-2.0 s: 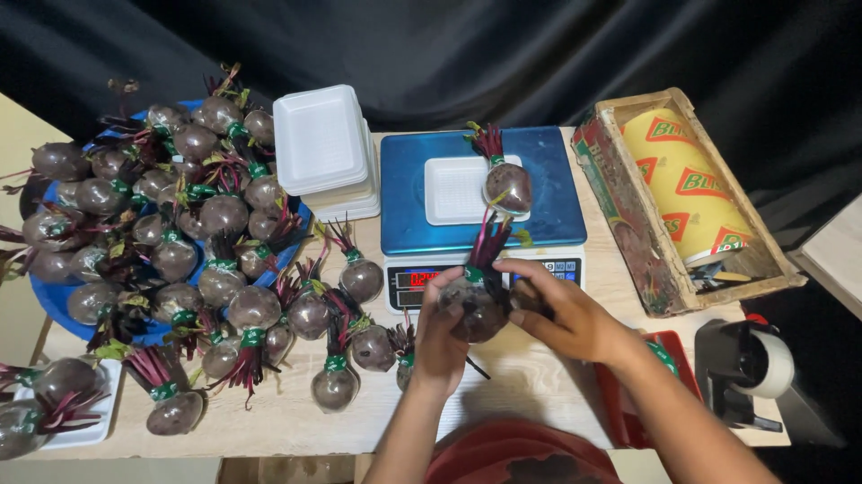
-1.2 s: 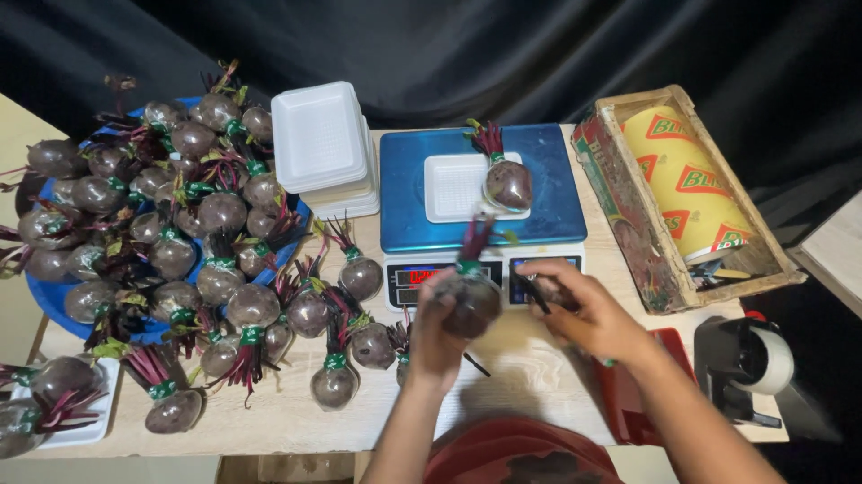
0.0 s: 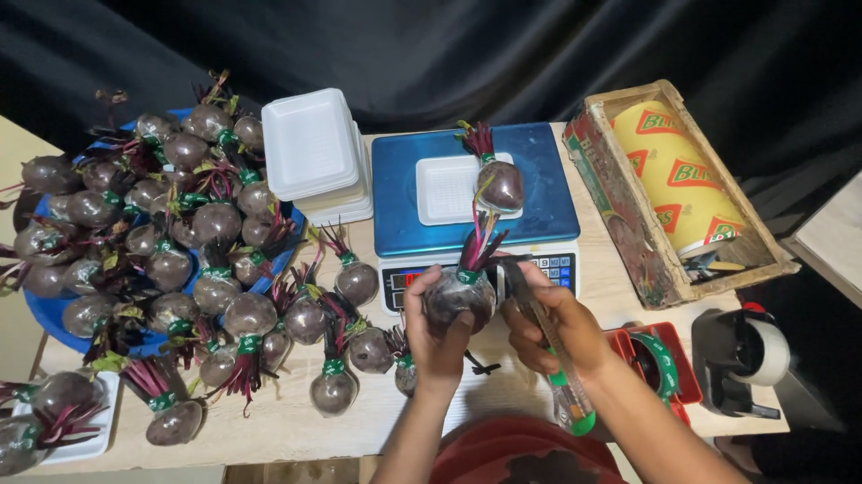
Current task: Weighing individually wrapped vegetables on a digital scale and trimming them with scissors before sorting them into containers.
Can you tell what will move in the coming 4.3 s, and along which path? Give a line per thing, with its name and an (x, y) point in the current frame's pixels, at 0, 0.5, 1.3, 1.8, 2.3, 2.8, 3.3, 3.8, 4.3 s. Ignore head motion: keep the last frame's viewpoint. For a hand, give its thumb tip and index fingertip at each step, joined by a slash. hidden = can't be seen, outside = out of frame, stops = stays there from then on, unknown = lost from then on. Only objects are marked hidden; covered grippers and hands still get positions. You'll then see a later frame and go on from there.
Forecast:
wrapped round beet with sparse stems: (459, 302) (464, 304) (467, 304) (436, 313) (437, 317) (454, 331) (454, 326) (461, 318) (463, 317)
green and clear utility knife: (555, 363) (558, 362) (551, 366) (548, 420) (561, 414) (553, 365) (553, 359) (560, 359) (549, 356)
left hand: (474, 316)/(440, 276) (479, 316)/(445, 276) (456, 306)/(444, 274) (392, 293)/(452, 287) (418, 295)/(450, 278) (418, 296)/(477, 296) (420, 291)/(476, 291) (423, 289)/(455, 280) (426, 288)/(451, 278)
right hand: (536, 289)/(504, 265) (528, 289)/(494, 260) (518, 299)/(502, 259) (495, 373)/(490, 377) (500, 373)/(484, 357) (503, 289)/(473, 260) (509, 286)/(478, 265) (515, 290)/(483, 256) (507, 285)/(488, 263)

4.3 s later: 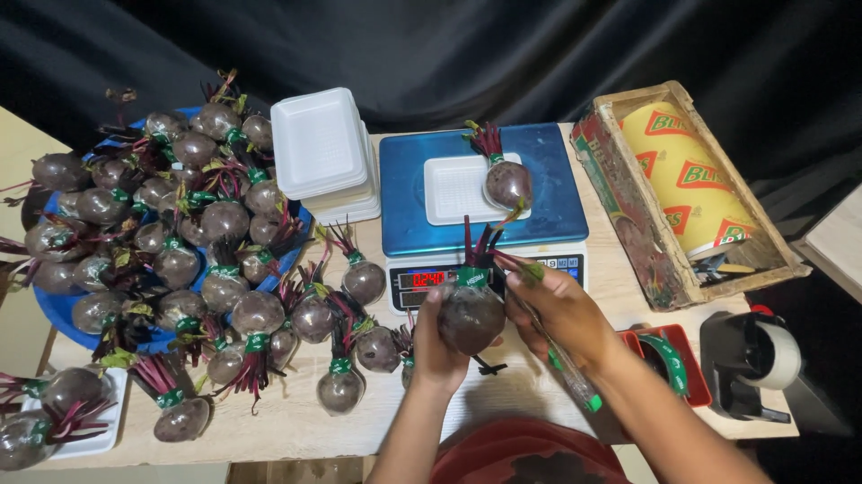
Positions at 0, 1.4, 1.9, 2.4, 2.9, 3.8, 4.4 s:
wrapped round beet with sparse stems: (471, 316) (456, 311) (459, 310) (464, 315) (468, 321) (436, 291) (439, 221)
green and clear utility knife: (558, 356) (552, 385) (550, 374) (580, 345) (568, 366) (555, 389) (562, 419)
left hand: (435, 287)/(460, 277) (441, 303)/(431, 282) (455, 309)/(440, 284) (420, 283)/(446, 276) (431, 286)/(459, 288) (472, 305)/(407, 276) (475, 226)/(418, 206)
right hand: (516, 284)/(497, 262) (506, 301)/(478, 257) (508, 300)/(484, 260) (515, 305)/(484, 259) (503, 301)/(483, 262) (510, 335)/(504, 319) (511, 377)/(485, 358)

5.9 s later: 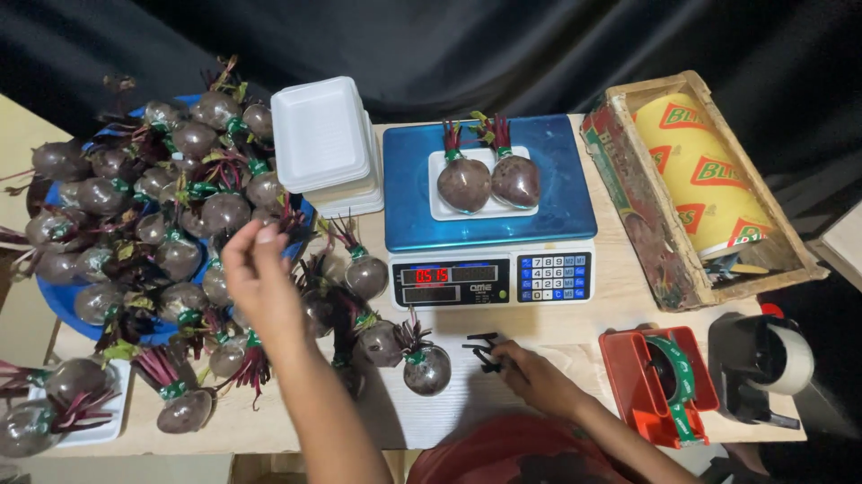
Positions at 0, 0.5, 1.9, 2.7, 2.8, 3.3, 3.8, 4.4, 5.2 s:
wrapped round beet with sparse stems: (463, 184) (463, 184) (462, 169) (502, 188) stops
wrapped beet with thick leafy stems: (515, 181) (515, 181) (533, 169) (538, 253) (517, 261) (447, 281) (470, 293) (481, 298) (486, 296)
green and clear utility knife: hidden hidden (542, 357) (542, 357) (542, 357) (525, 352) (581, 380) (559, 360) (568, 366)
left hand: (268, 233)/(259, 224) (261, 247)/(256, 237) (482, 175)/(444, 163) (558, 293)/(525, 244) (543, 285)/(507, 258) (474, 302)/(432, 260) (509, 320)/(457, 263) (512, 318)/(470, 262) (513, 314)/(468, 259)
right hand: (504, 373)/(495, 363) (509, 368)/(497, 328) (519, 178)/(541, 146) (561, 230)/(530, 236) (552, 233)/(506, 253) (514, 358)/(508, 322) (546, 314)/(517, 284) (518, 275)/(489, 249) (521, 289)/(497, 262)

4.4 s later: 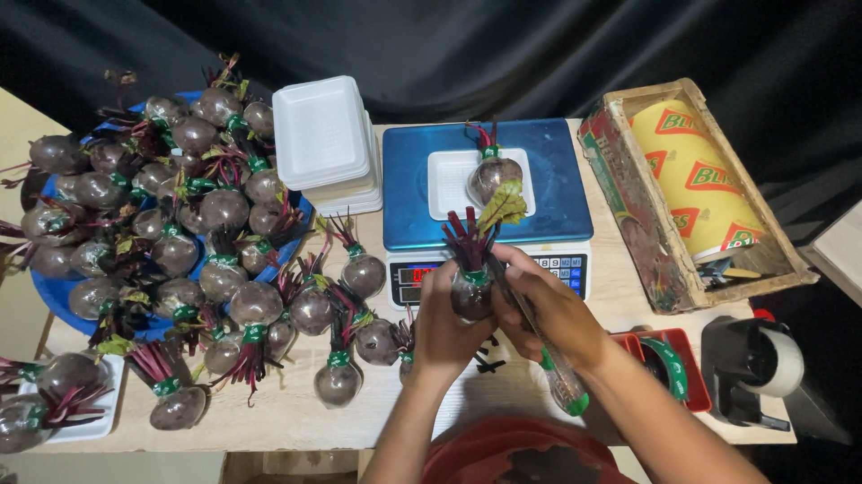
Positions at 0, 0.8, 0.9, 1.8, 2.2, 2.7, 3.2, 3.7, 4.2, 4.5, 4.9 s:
wrapped beet with thick leafy stems: (473, 294) (478, 293) (478, 293) (431, 295) (456, 300) (469, 301) (438, 292) (448, 295) (446, 289) (451, 287) (449, 283)
green and clear utility knife: (545, 352) (555, 360) (554, 360) (550, 398) (564, 381) (546, 360) (536, 404) (572, 370) (533, 363) (531, 361) (528, 358)
left hand: (504, 316)/(463, 260) (505, 312)/(461, 257) (507, 314)/(461, 258) (474, 315)/(424, 272) (495, 324)/(446, 261) (508, 327)/(463, 259) (426, 301)/(418, 266) (497, 310)/(444, 270) (473, 298)/(418, 262) (477, 297)/(426, 259) (474, 296)/(423, 256)
right hand: (509, 272)/(481, 247) (513, 287)/(489, 260) (509, 288)/(488, 259) (503, 339)/(494, 319) (521, 301)/(495, 273) (506, 285)/(486, 260) (485, 357)/(478, 349) (522, 294)/(495, 262) (494, 282)/(462, 251) (492, 271)/(464, 243) (491, 268)/(470, 246)

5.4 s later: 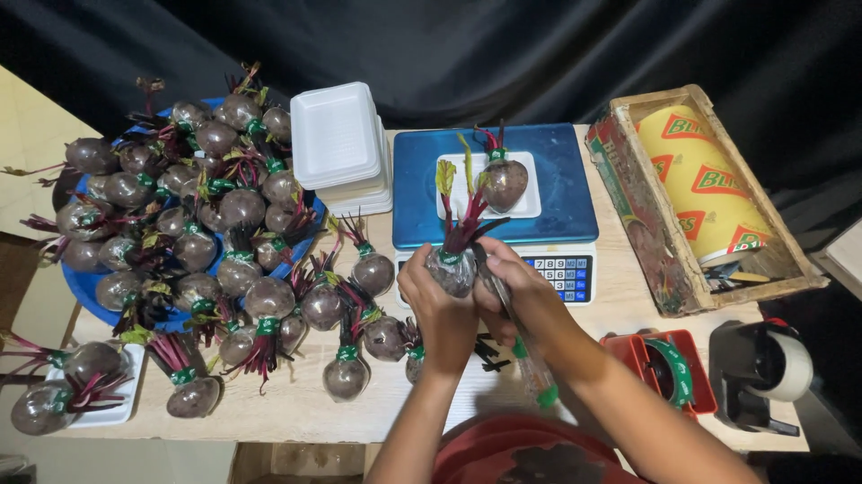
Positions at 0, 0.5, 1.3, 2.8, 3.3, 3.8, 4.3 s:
wrapped beet with thick leafy stems: (451, 270) (453, 210) (459, 196) (452, 183) stops
green and clear utility knife: (520, 344) (519, 276) (522, 249) (527, 347) (546, 372) stops
left hand: (477, 282)/(430, 248) (477, 228)/(428, 190) (490, 207)/(438, 174) (465, 162)/(424, 175) (365, 141)/(350, 152) (373, 153)/(354, 159) (455, 165)/(425, 164)
right hand: (492, 257)/(471, 237) (489, 191)/(475, 170) (494, 169)/(485, 156) (512, 348)/(524, 333) (538, 332)/(546, 307) (537, 326)/(548, 308) (500, 186)/(532, 159)

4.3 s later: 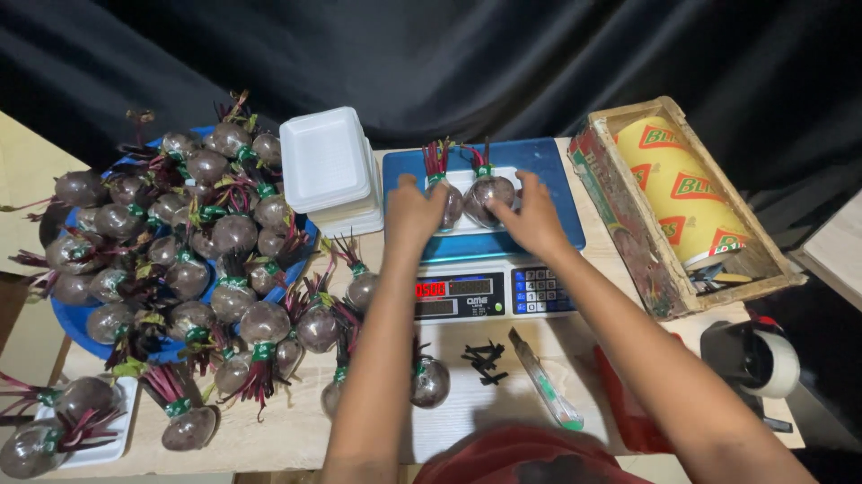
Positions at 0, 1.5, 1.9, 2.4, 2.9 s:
left hand: (445, 183)/(416, 183) (406, 198)/(395, 200) (469, 212)/(433, 204) (461, 211)/(432, 205) (458, 217)/(434, 201)
right hand: (490, 201)/(518, 174) (504, 224)/(551, 183) (487, 218)/(517, 168) (485, 206)/(519, 187) (490, 206)/(525, 188)

